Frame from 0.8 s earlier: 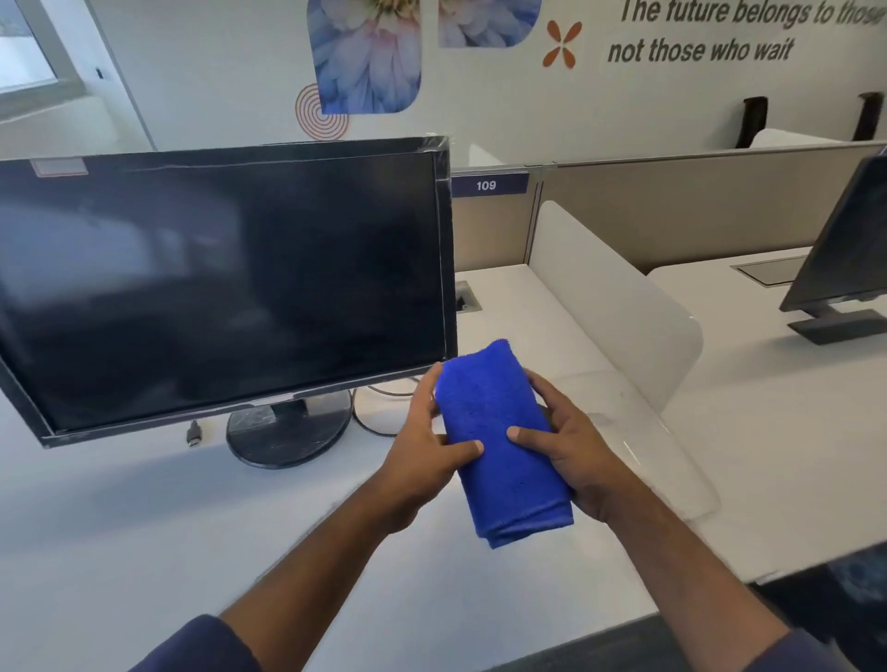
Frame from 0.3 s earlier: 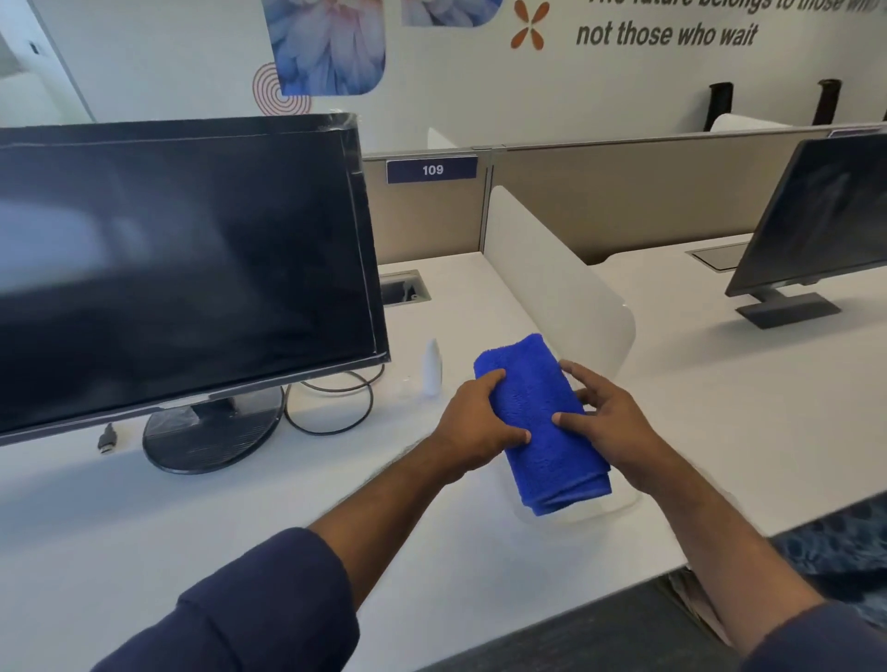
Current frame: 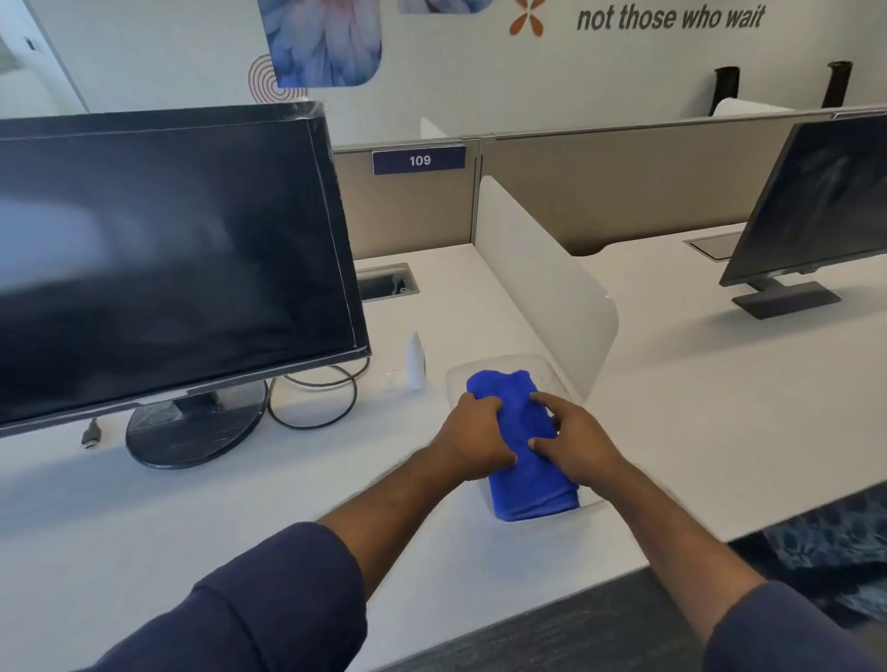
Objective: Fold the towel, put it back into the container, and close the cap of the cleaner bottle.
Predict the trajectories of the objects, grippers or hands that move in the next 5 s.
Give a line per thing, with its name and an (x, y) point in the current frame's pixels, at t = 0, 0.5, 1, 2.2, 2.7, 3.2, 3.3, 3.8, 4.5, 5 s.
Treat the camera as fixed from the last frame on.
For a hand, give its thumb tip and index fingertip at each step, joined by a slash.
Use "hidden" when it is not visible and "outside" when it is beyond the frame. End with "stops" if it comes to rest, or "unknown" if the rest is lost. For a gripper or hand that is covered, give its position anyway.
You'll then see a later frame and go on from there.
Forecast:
blue towel: (523, 446) (513, 464) (515, 464) (502, 455) stops
small white spray bottle: (414, 363) (414, 363) (414, 363) (413, 359) (407, 358) (398, 376) (398, 375) (403, 370) (394, 389) (397, 389)
clear bottle cap: (391, 380) (391, 380) (391, 380) (386, 380) (380, 383) (368, 386) (367, 391) (360, 374) (348, 344) (361, 354)
left hand: (511, 457)/(502, 425) (494, 483)/(479, 473) (507, 440)/(493, 415) (396, 385)/(382, 362) (390, 381)/(384, 379) (381, 382)/(380, 385) (379, 386)/(378, 389) (369, 385)/(379, 390) (340, 345)/(343, 334) (358, 360)/(360, 346)
right hand: (531, 442)/(530, 395) (519, 494)/(513, 423) (513, 471)/(512, 405) (400, 350)/(419, 335) (397, 354)/(414, 343) (383, 367)/(399, 355) (383, 365)/(401, 354) (375, 378)/(394, 341) (382, 399)/(390, 356) (382, 389)/(388, 379)

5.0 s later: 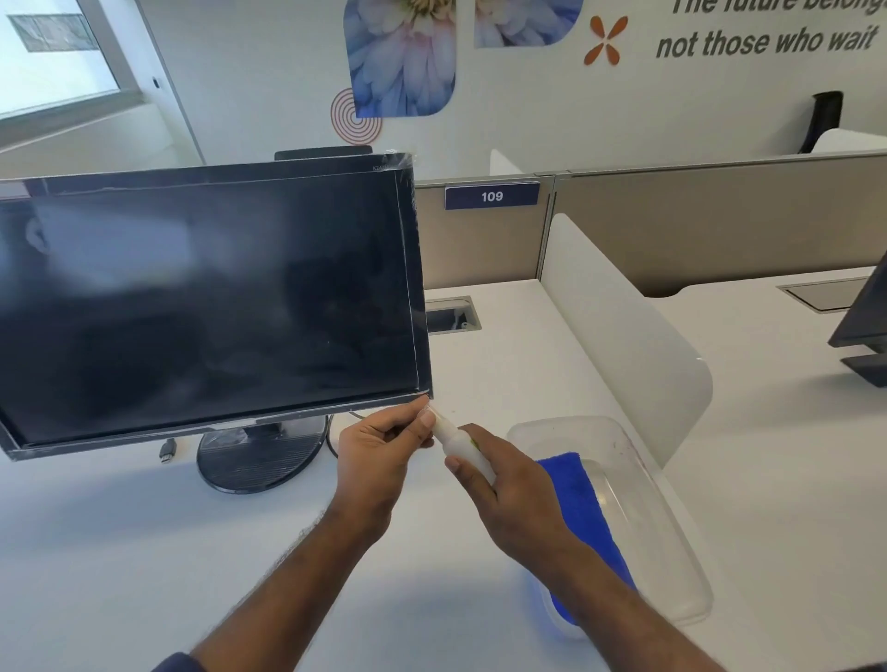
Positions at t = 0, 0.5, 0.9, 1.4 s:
small white spray bottle: (464, 450) (464, 457) (563, 428) (613, 440)
clear bottle cap: (431, 412) (444, 419) (570, 384) hidden
left hand: (427, 417)/(429, 400) (439, 418)/(439, 400) (391, 477)/(381, 460) (401, 530)/(368, 483)
right hand: (451, 454)/(455, 439) (449, 459)/(455, 451) (550, 422)/(564, 413) (599, 448)/(618, 428)

